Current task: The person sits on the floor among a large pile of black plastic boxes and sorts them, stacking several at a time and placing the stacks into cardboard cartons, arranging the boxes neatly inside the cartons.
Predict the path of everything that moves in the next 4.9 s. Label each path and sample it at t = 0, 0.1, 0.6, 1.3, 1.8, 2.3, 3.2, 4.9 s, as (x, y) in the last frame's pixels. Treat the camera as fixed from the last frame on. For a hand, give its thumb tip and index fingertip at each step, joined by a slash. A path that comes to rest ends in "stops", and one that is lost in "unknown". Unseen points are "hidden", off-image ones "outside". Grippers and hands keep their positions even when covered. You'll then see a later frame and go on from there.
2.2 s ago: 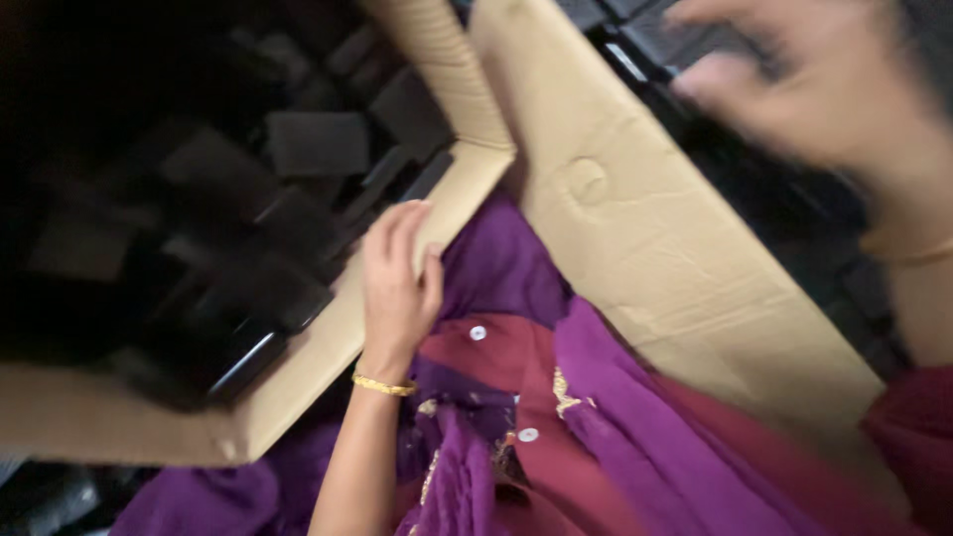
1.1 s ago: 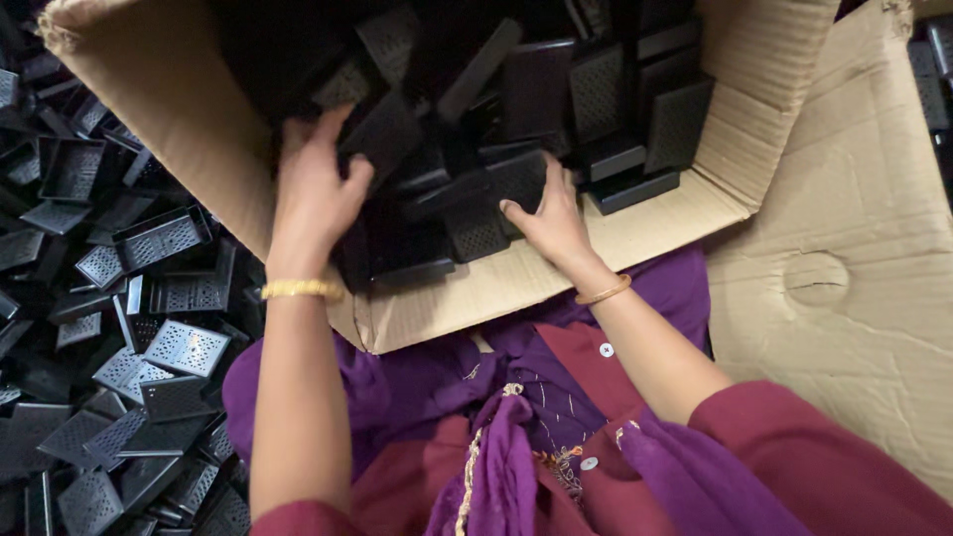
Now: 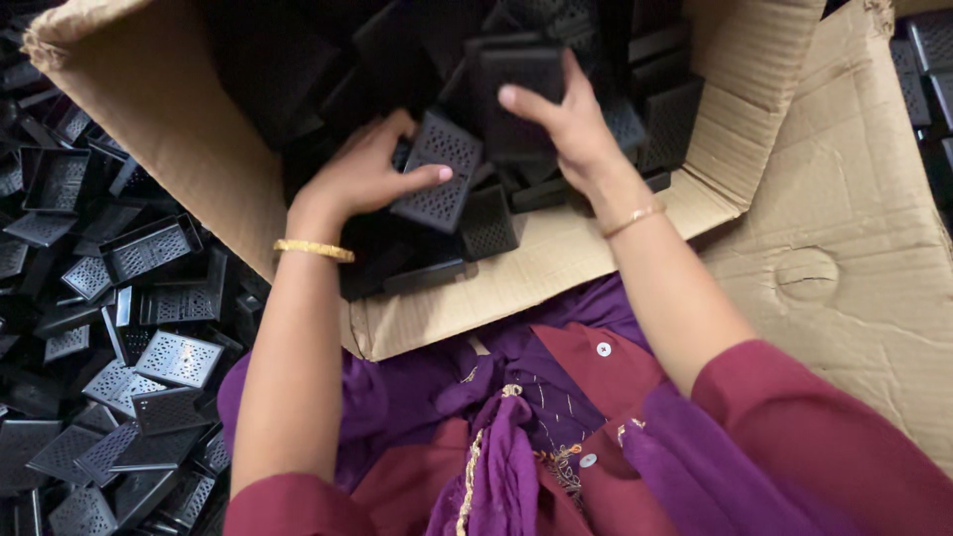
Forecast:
stack of black plastic boxes: (518, 97) (510, 70) (559, 183) (568, 224) (615, 227) (846, 314) outside outside
left hand: (445, 177)/(413, 133) (434, 162)/(396, 115) (475, 168)/(428, 118) (514, 228)/(541, 156) (586, 221)/(629, 154) outside outside (780, 335)/(832, 295)
right hand: (508, 97)/(525, 52) (494, 65)/(517, 25) (598, 192)/(577, 123) (553, 295)/(629, 171) (635, 314)/(748, 186) unknown

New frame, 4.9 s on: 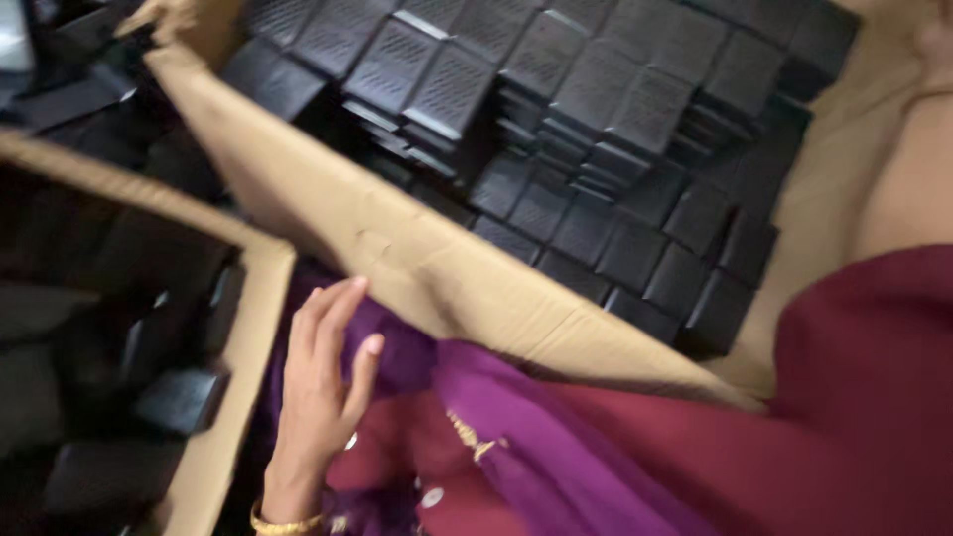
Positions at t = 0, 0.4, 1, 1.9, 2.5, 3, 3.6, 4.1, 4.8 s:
stack of black plastic boxes: hidden hidden hidden (237, 245) (219, 278) (176, 279) (308, 369) (367, 381) (363, 377)
left hand: (377, 333)/(362, 278) (212, 432)/(159, 402) (167, 434)/(66, 439) (170, 382)/(106, 375) (117, 382)/(113, 365) (72, 467)/(83, 425) (235, 393)/(203, 338) (403, 490)/(279, 374) (412, 431)/(292, 368)

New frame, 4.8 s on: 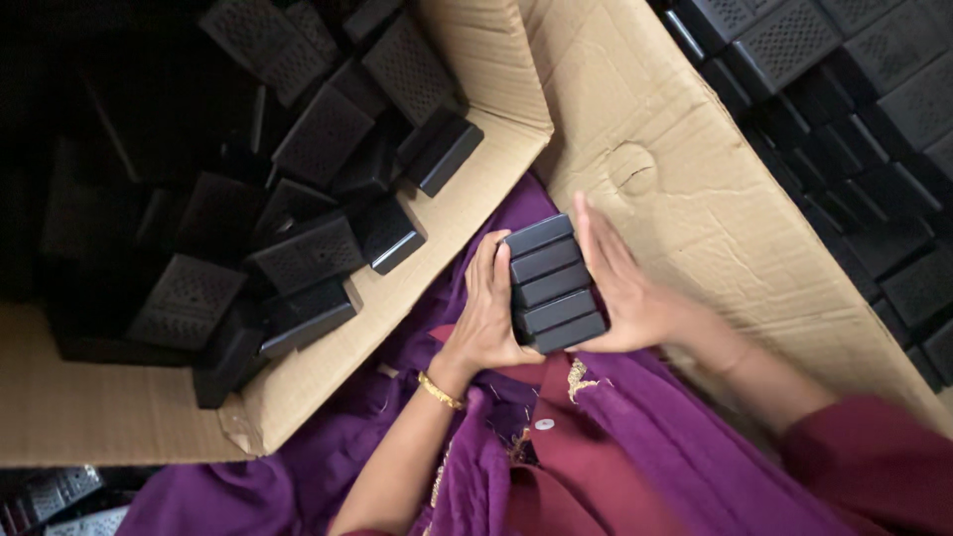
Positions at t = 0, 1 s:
stack of black plastic boxes: (552, 283) outside
left hand: (549, 352)/(505, 244) (522, 262)/(532, 226)
right hand: (564, 345)/(575, 227) outside

